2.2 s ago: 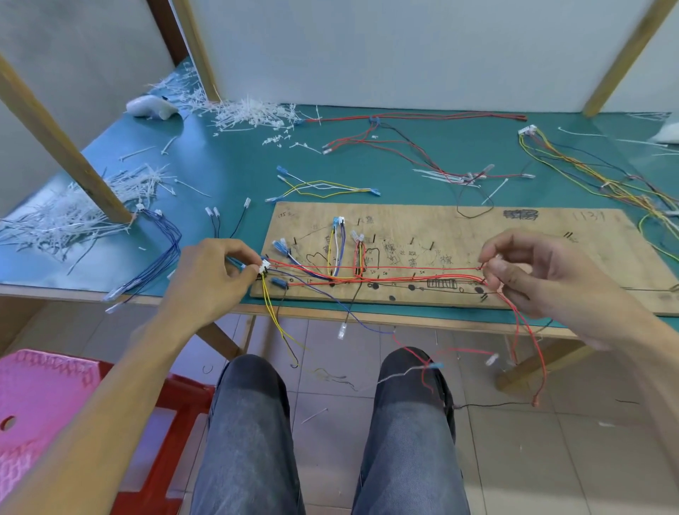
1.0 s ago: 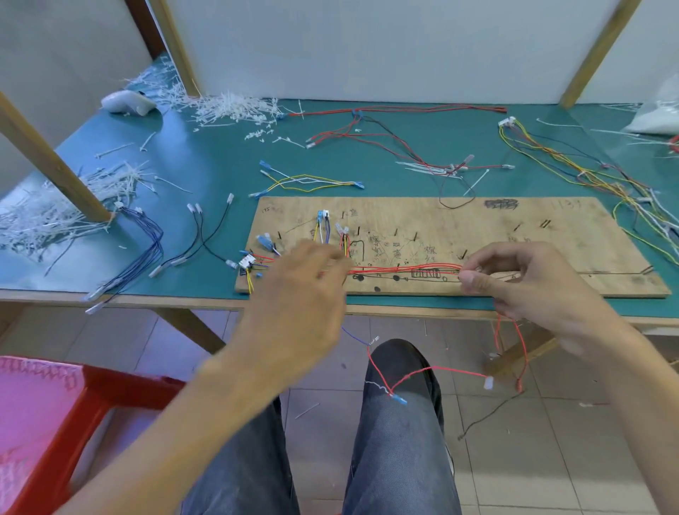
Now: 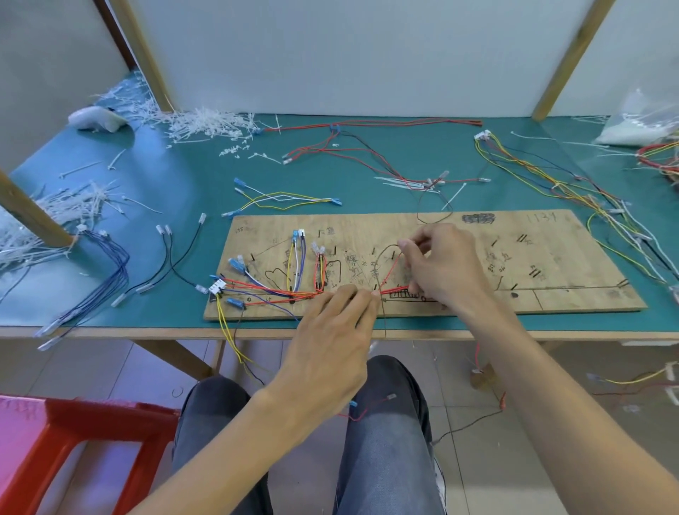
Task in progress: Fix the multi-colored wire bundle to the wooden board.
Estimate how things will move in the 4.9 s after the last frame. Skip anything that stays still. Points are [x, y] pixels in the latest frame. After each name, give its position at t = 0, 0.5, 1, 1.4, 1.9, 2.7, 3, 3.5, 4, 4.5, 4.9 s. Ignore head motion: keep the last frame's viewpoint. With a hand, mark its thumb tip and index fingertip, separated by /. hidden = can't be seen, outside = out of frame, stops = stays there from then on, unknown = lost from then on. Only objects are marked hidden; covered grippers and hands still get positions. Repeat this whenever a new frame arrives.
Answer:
left hand: [355, 342]/[367, 297] [369, 348]/[361, 335] [334, 349]/[361, 342] [341, 329]/[365, 313] [365, 356]/[370, 352] [350, 367]/[367, 335] [356, 395]/[365, 389] [310, 419]/[325, 420] [355, 362]/[342, 356] [352, 323]/[361, 327] [336, 333]/[339, 350]
right hand: [402, 238]/[405, 256] [399, 246]/[395, 250] [399, 246]/[395, 248] [398, 246]/[396, 244] [400, 247]/[398, 242] [382, 358]/[382, 329] [396, 331]/[397, 314] [406, 302]/[399, 290] [389, 334]/[375, 311] [380, 347]/[368, 327] [362, 296]/[365, 294]

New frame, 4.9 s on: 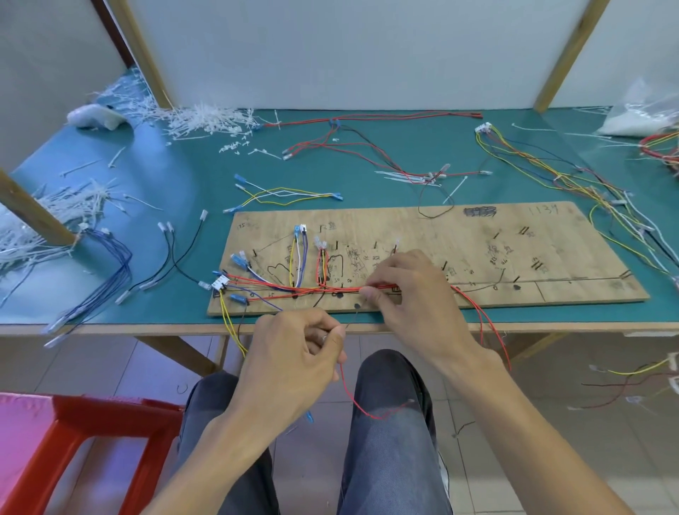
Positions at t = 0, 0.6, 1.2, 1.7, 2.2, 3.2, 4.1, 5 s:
multi-colored wire bundle: [343, 290] [338, 289] [340, 290] [340, 289] [339, 289] [352, 274] [349, 275] [331, 287]
left hand: [339, 327]/[342, 343] [330, 229]/[337, 240] [325, 237]/[329, 247] [323, 235]/[326, 234] [340, 259]/[333, 250] [349, 317]/[382, 278] [362, 314]/[384, 268] [360, 342]/[378, 272]
right hand: [364, 290]/[367, 288] [344, 291]/[359, 295] [363, 299]/[366, 300] [372, 294]/[373, 297] [393, 316]/[372, 298] [431, 304]/[428, 310] [451, 336]/[454, 310] [391, 361]/[394, 362]

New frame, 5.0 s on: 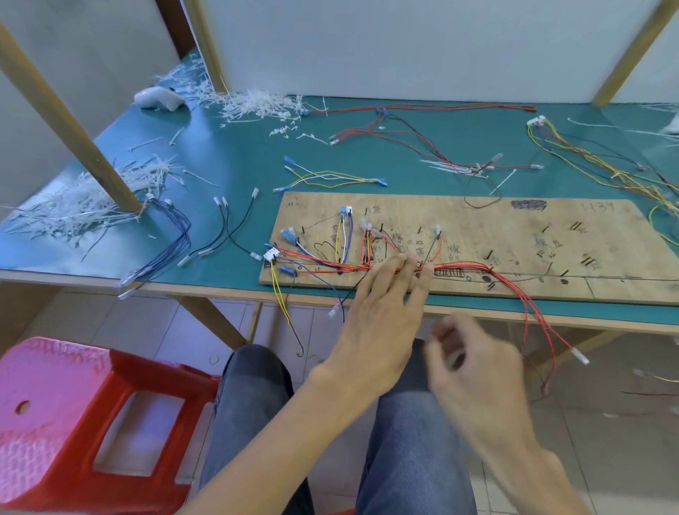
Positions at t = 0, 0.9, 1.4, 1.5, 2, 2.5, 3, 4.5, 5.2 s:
left hand: [401, 320]/[425, 253] [388, 306]/[417, 267] [304, 296]/[328, 269] [305, 297]/[329, 264] [302, 307]/[333, 255] [312, 317]/[338, 254] [319, 304]/[339, 252] [308, 212]/[310, 217] [298, 227]/[304, 224]
right hand: [432, 339]/[436, 340] [351, 347]/[352, 342] [367, 331]/[367, 325] [375, 325]/[375, 318] [422, 294]/[409, 277] [414, 257]/[410, 245] [376, 203]/[375, 204] [345, 214]/[342, 211] [346, 216]/[344, 210]

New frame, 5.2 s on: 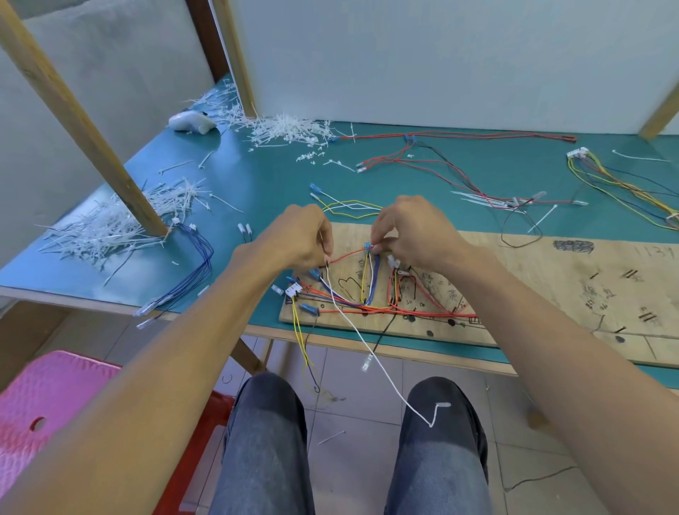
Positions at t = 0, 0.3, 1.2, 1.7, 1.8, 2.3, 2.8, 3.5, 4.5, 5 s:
multi-colored wire bundle: [395, 311] [393, 310] [405, 312] [405, 315] [408, 313] [409, 313] [409, 313] [410, 315] [410, 315] [423, 315]
left hand: [322, 261]/[328, 258] [318, 262]/[324, 260] [325, 263]/[330, 257] [368, 246]/[379, 236] [361, 245]/[375, 239] [355, 239]/[374, 244] [359, 238]/[370, 243] [303, 240]/[335, 243] [326, 335]/[368, 305] [345, 369]/[369, 311]
right hand: [372, 250]/[370, 244] [376, 242]/[385, 250] [389, 381]/[406, 403] [391, 389]/[406, 410] [392, 390]/[406, 408] [392, 389]/[401, 401] [391, 390]/[395, 398] [402, 387]/[417, 407] [473, 377]/[477, 390] [532, 327]/[530, 328]

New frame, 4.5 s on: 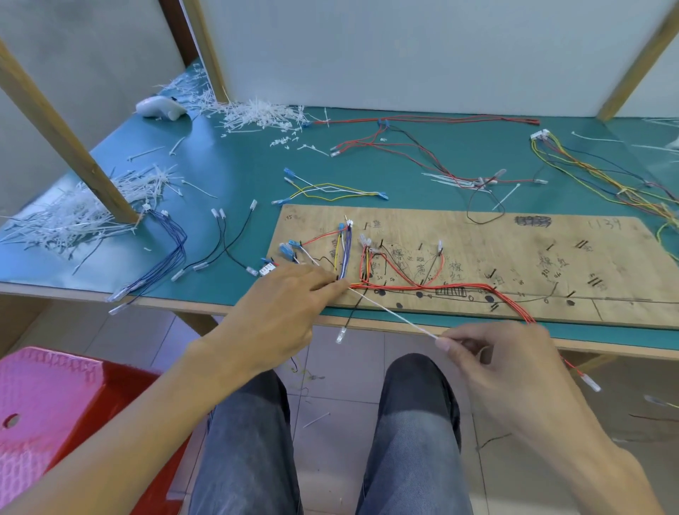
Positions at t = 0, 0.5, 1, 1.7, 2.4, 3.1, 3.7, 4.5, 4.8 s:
left hand: [301, 311]/[341, 281] [320, 342]/[342, 286] [437, 339]/[464, 285] [444, 337]/[477, 290] [455, 330]/[478, 286] [359, 318]/[359, 312] [285, 333]/[281, 335] [270, 326]/[270, 333] [256, 320]/[258, 328]
right hand: [438, 341]/[441, 352] [492, 294]/[491, 295] [508, 289]/[502, 290] [491, 271]/[490, 274] [499, 283]/[499, 267] [495, 306]/[487, 288] [291, 353]/[291, 342] [342, 385]/[347, 401] [390, 354]/[392, 366]

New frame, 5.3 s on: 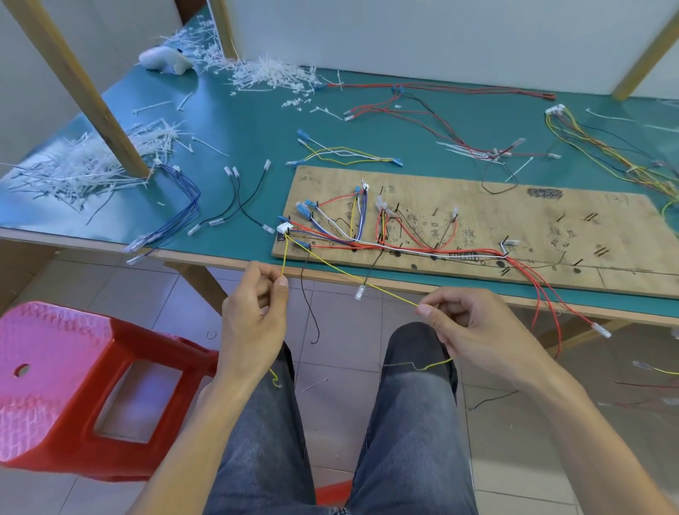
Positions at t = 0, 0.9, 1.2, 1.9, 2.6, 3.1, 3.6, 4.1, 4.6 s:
multi-colored wire bundle: [390, 248] [392, 247] [392, 244] [397, 246] [400, 241] [393, 242] [400, 249] [405, 253] [424, 251]
left hand: [283, 279]/[283, 285] [278, 267]/[296, 234] [269, 270]/[293, 234] [271, 277]/[299, 226] [409, 298]/[427, 258] [405, 292]/[430, 247] [434, 200]/[432, 196] [411, 193]/[415, 189] [433, 229]/[431, 226]
right hand: [420, 307]/[418, 315] [427, 363]/[412, 356] [487, 305]/[473, 295] [506, 279]/[492, 266] [484, 228]/[477, 225] [448, 203]/[440, 200] [448, 206]/[443, 200] [446, 211]/[434, 209] [439, 238]/[437, 228]

